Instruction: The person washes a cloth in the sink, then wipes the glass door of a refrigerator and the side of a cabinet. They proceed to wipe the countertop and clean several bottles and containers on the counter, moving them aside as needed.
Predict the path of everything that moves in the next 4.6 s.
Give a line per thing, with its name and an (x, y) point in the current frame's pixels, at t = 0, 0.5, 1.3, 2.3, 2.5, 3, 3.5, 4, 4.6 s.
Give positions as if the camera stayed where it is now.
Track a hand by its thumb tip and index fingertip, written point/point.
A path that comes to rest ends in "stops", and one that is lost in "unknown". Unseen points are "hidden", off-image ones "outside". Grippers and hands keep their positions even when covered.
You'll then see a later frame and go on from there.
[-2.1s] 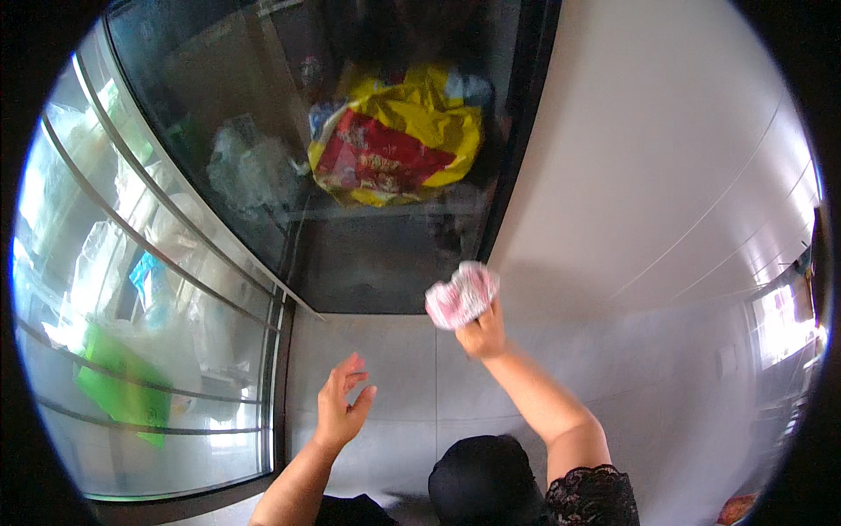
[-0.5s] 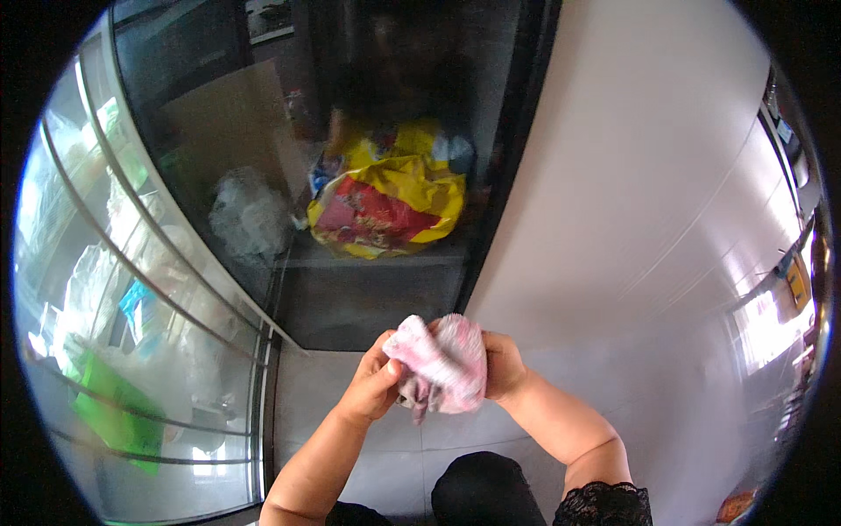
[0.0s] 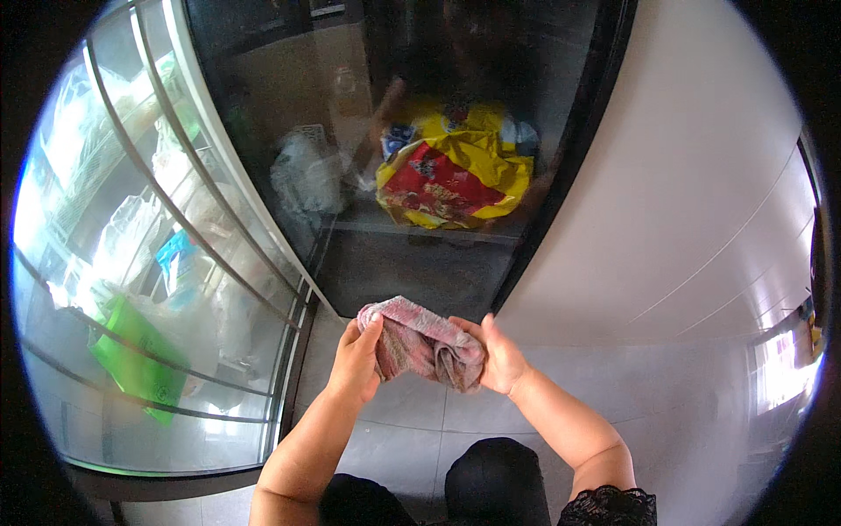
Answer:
pink and white cloth: (423, 343) (394, 349) (359, 389) (393, 371) (415, 362) (342, 319) hidden hidden hidden
left hand: (376, 314)/(388, 308) (340, 354)/(339, 323) (302, 360)/(301, 334) (409, 425)/(408, 374) (374, 387)/(367, 363) (299, 318)/(360, 290) outside unknown
right hand: (486, 315)/(445, 321) (447, 328)/(438, 323) (428, 341)/(404, 336) (437, 320)/(372, 349) (461, 304)/(386, 324) (333, 371)/(338, 303) unknown

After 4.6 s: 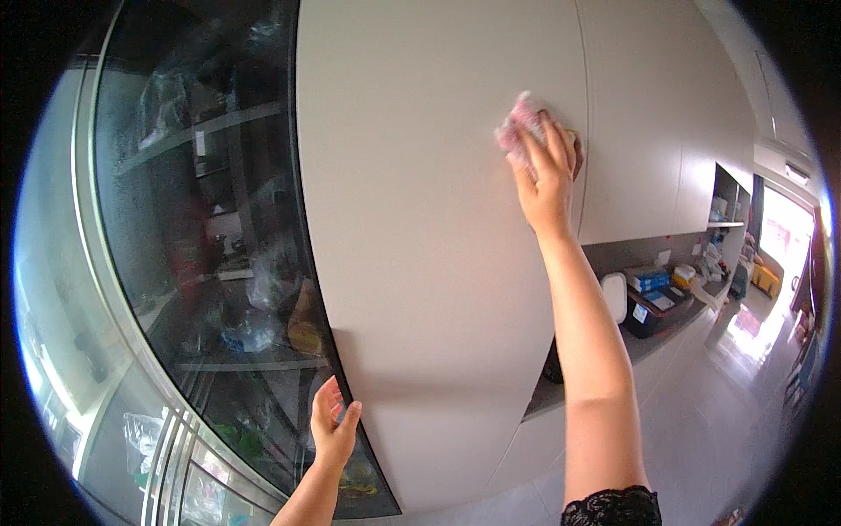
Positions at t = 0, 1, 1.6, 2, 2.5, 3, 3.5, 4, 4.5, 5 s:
pink and white cloth: (528, 133) (499, 443) (451, 443) (480, 442) (473, 422) (483, 427) (486, 428) (488, 428) (487, 429) (493, 408)
left hand: (355, 404)/(334, 379) (343, 419)/(316, 393) (333, 416)/(311, 389) (310, 403)/(301, 390) (305, 392)/(302, 387) (311, 397)/(310, 393) (312, 405)/(306, 395) (346, 453)/(328, 437) (395, 522)/(382, 509) (432, 463)/(409, 439)
right hand: (489, 179)/(486, 154) (503, 438)/(516, 434) (437, 440)/(456, 436) (469, 437)/(481, 433) (460, 427)/(472, 420) (468, 433)/(478, 425) (471, 434)/(473, 425) (477, 433)/(476, 424) (477, 436)/(475, 425) (482, 417)/(481, 406)

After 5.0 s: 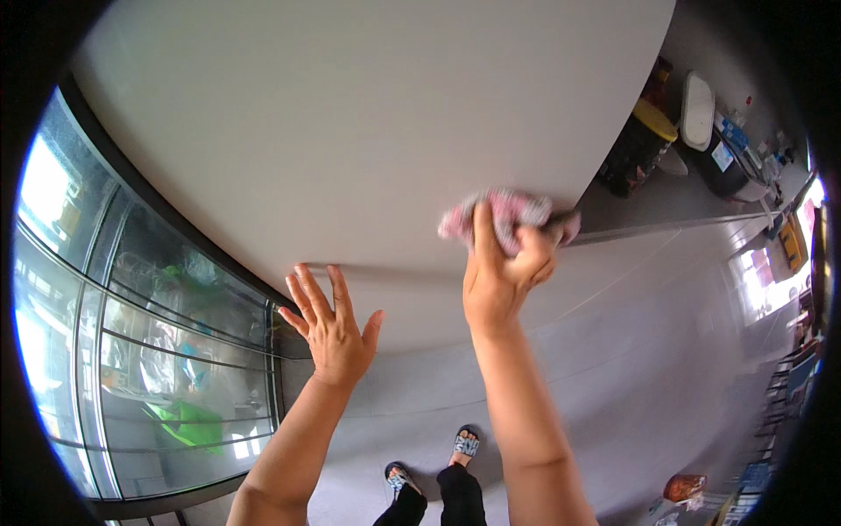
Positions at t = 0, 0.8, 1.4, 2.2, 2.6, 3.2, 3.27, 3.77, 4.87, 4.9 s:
pink and white cloth: (503, 218) (498, 152) (502, 101) (211, 176) (301, 281) (301, 275) (294, 274) (316, 285) (482, 245) (483, 247)
left hand: (381, 313)/(335, 265) (417, 332)/(420, 279) (404, 349)/(401, 311) (265, 309)/(246, 279) (262, 314)/(242, 277) (266, 313)/(249, 275) (266, 314)/(247, 275) (269, 314)/(248, 276) (368, 339)/(308, 321) (380, 343)/(319, 326)
right hand: (480, 235)/(478, 209) (463, 185)/(443, 157) (490, 141)/(472, 100) (208, 217)/(196, 205) (296, 296)/(282, 287) (292, 300)/(279, 285) (291, 297)/(276, 282) (308, 306)/(300, 295) (482, 278)/(475, 270) (481, 277)/(474, 268)

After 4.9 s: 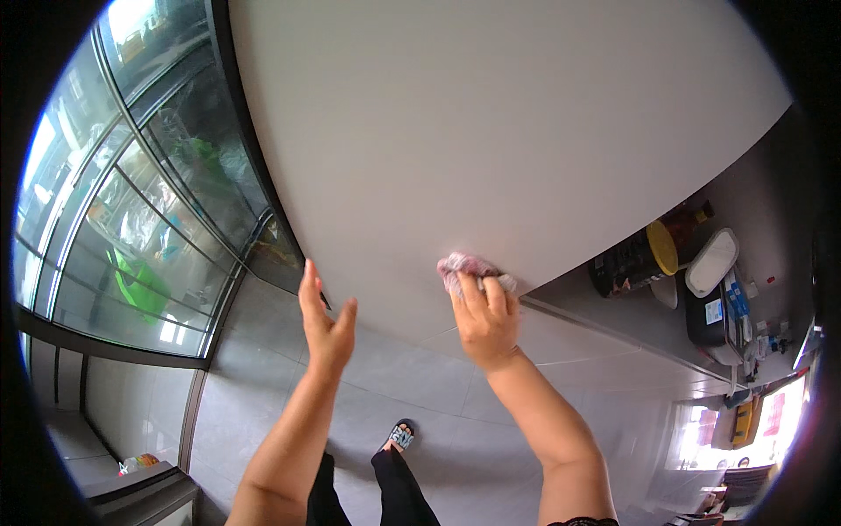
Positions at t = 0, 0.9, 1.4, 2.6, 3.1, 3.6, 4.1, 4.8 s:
pink and white cloth: (473, 275) (470, 278) (471, 278) (473, 266) (417, 271) (372, 227) (331, 202) (489, 203)
left hand: (350, 304)/(310, 264) (458, 262)/(444, 277) (454, 262)/(440, 276) (380, 338)/(376, 326) (373, 353)/(368, 331) (355, 359)/(348, 340) (350, 369)/(345, 354) (339, 307)/(321, 272)
right hand: (458, 296)/(457, 287) (448, 300)/(447, 278) (448, 300)/(451, 277) (467, 286)/(460, 267) (410, 283)/(403, 277) (374, 254)/(366, 243) (332, 227)/(317, 217) (476, 226)/(469, 195)

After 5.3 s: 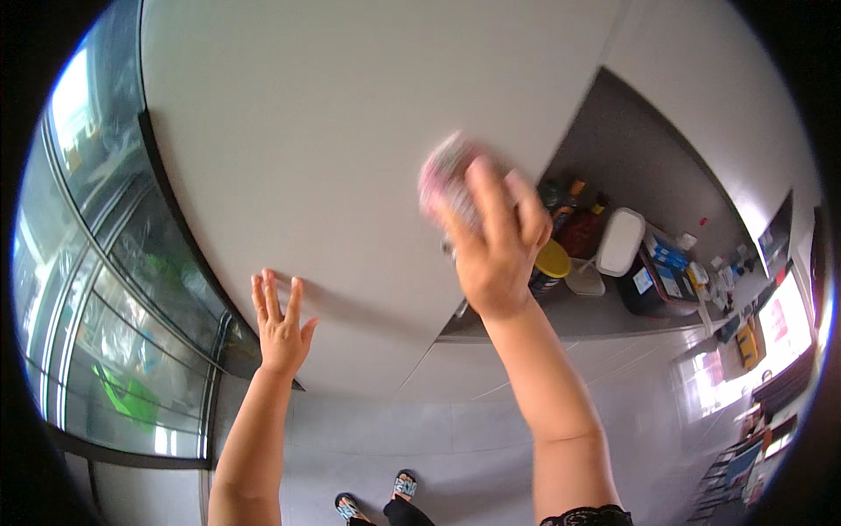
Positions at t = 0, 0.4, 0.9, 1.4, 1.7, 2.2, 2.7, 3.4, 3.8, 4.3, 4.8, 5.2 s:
pink and white cloth: (455, 184) (465, 276) (658, 153) (698, 143) (712, 165) (719, 185) (616, 351) (594, 277) (585, 326) (541, 316) (518, 285) (532, 308)
black canister with yellow lid: (547, 267) (547, 267) (547, 267) (547, 267) (547, 267) (547, 267) (533, 268) (561, 327) (527, 330) (486, 332) (485, 349) (485, 313)
left hand: (310, 318)/(299, 278) (391, 299)/(385, 228) (470, 227)/(486, 157) (487, 213)/(484, 153) (510, 217)/(510, 160) (491, 216)/(501, 155) (543, 294)/(496, 251) (555, 357)/(541, 304) (539, 365)/(503, 316) (509, 365)/(471, 330) (510, 378)/(485, 349) (503, 345)/(476, 317)
right hand: (452, 220)/(443, 197) (464, 306)/(461, 285) (671, 185)/(677, 166) (702, 171)/(723, 154) (718, 174)/(733, 160) (722, 199)/(735, 187) (629, 345)/(625, 332) (593, 295)/(593, 279) (590, 347)/(581, 333) (529, 331)/(525, 325) (508, 299)/(494, 291) (521, 323)/(511, 316)

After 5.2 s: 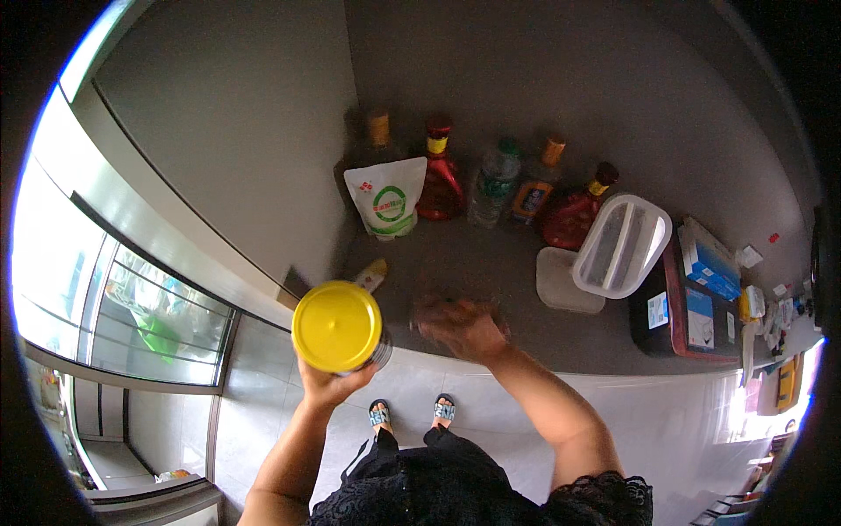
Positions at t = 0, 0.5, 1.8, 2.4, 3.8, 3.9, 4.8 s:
pink and white cloth: (453, 320) (510, 356) (428, 317) (424, 286) (438, 289) stops
black canister with yellow lid: (342, 329) (489, 278) (509, 275) stops
white pouch with green logo: (386, 199) hidden (388, 216) (321, 319) (290, 386) (306, 384) (296, 369)
small flat white box: (369, 279) (369, 279) (369, 279) (369, 279) (369, 279) (369, 279) (367, 302)
left hand: (371, 366)/(340, 328) (500, 317)/(464, 253) (381, 227)/(378, 219) (313, 334)/(310, 326) (310, 421)/(301, 373) (327, 423)/(320, 380) (319, 393)/(305, 363)
right hand: (444, 331)/(427, 322) (522, 369)/(514, 358) (436, 299)/(442, 286) (392, 293)/(380, 264) (317, 382)/(314, 373) (333, 383)/(330, 374) (387, 310)/(370, 286)

